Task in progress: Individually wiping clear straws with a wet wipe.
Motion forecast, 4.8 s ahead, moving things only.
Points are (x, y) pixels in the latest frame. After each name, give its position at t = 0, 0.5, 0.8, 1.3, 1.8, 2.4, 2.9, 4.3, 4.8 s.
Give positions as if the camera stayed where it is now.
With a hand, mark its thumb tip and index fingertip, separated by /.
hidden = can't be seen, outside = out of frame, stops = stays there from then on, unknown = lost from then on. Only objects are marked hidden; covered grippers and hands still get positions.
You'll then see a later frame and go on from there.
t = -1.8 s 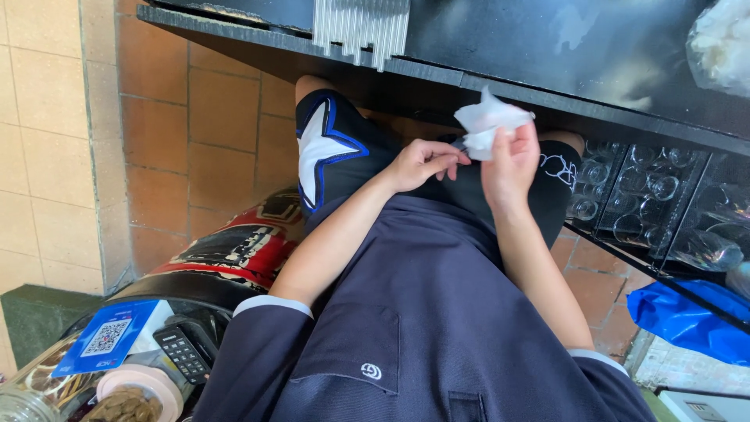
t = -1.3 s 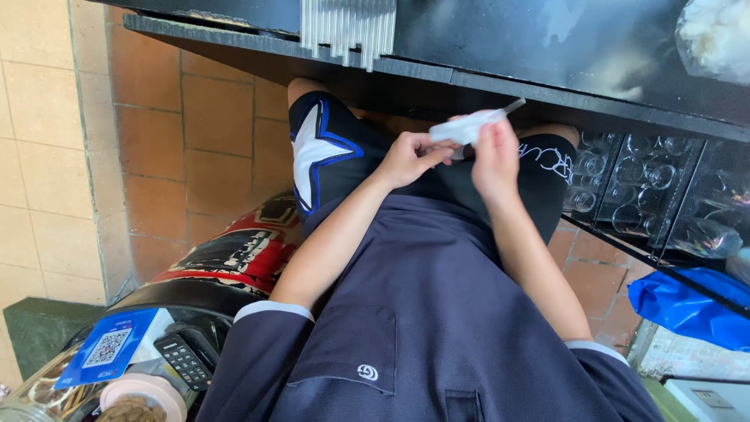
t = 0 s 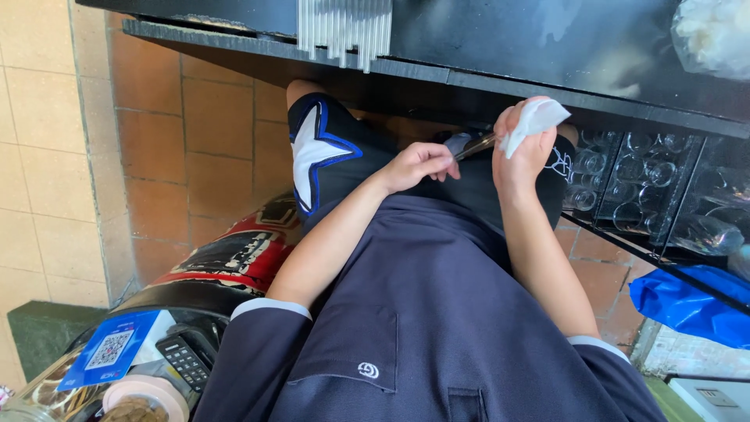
white wet wipe: (533, 122) (451, 142) (488, 124) (440, 149) (532, 122) (472, 137) (576, 93) (463, 141) (458, 147)
clear straw: (485, 142) (491, 120) (487, 124) (474, 124) (485, 144) (494, 114) (419, 99) hidden hidden
left hand: (447, 156)/(451, 170) (442, 150)/(450, 155) (447, 150)/(453, 159) (444, 155)/(450, 155) (452, 168)/(452, 166) (447, 153)/(453, 159) (392, 142)/(399, 144) unknown
right hand: (530, 104)/(525, 103) (467, 131)/(450, 124) (497, 116)/(476, 115) (459, 136)/(440, 132) (532, 106)/(520, 108) (483, 119)/(466, 118) (595, 98)/(585, 78) (493, 140)/(478, 123) (486, 143)/(470, 128)

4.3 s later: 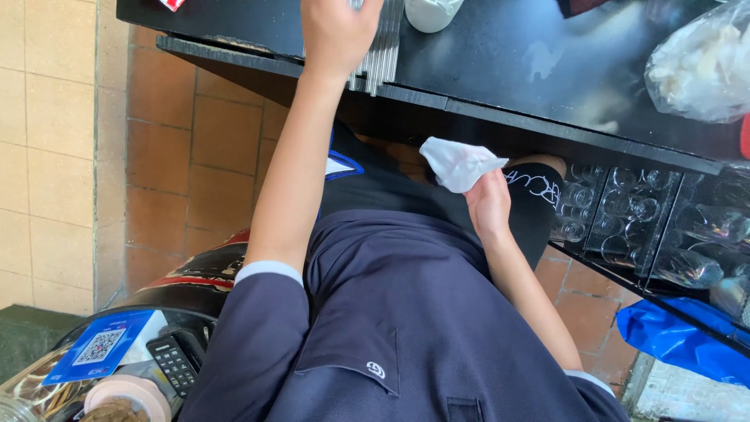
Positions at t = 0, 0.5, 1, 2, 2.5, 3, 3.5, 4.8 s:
white wet wipe: (461, 163) (456, 168) (471, 161) (452, 165) (456, 177) (434, 176) (427, 162) (416, 165)
clear straw: hidden hidden (503, 157) (477, 163) (463, 146) (427, 157) (419, 149) (406, 148)
right hand: (488, 163)/(474, 147) (482, 165)/(467, 152) (493, 167)/(485, 149) (469, 165)/(462, 159) (467, 170)/(474, 161) (447, 173)/(447, 164) (438, 177)/(439, 158) (433, 178)/(423, 189)

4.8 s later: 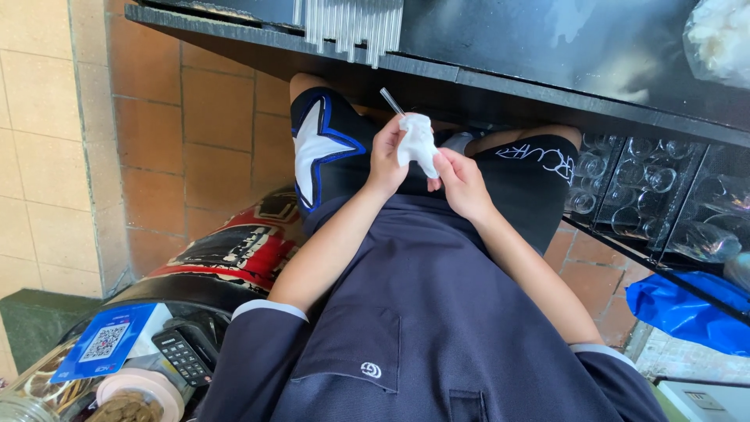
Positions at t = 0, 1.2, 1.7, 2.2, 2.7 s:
white wet wipe: (417, 142) (450, 160) (430, 155) (445, 162) (397, 141)
clear straw: (407, 122) (427, 139) (395, 130) (408, 141) hidden
left hand: (412, 129)/(424, 124) (440, 152)/(438, 126) (417, 141)/(417, 121) (432, 155)/(436, 134) (375, 126)/(367, 93)
right hand: (436, 156)/(425, 167) (499, 141)/(467, 134) (498, 161)/(478, 156) (459, 167)/(460, 157) (448, 168)/(446, 167)

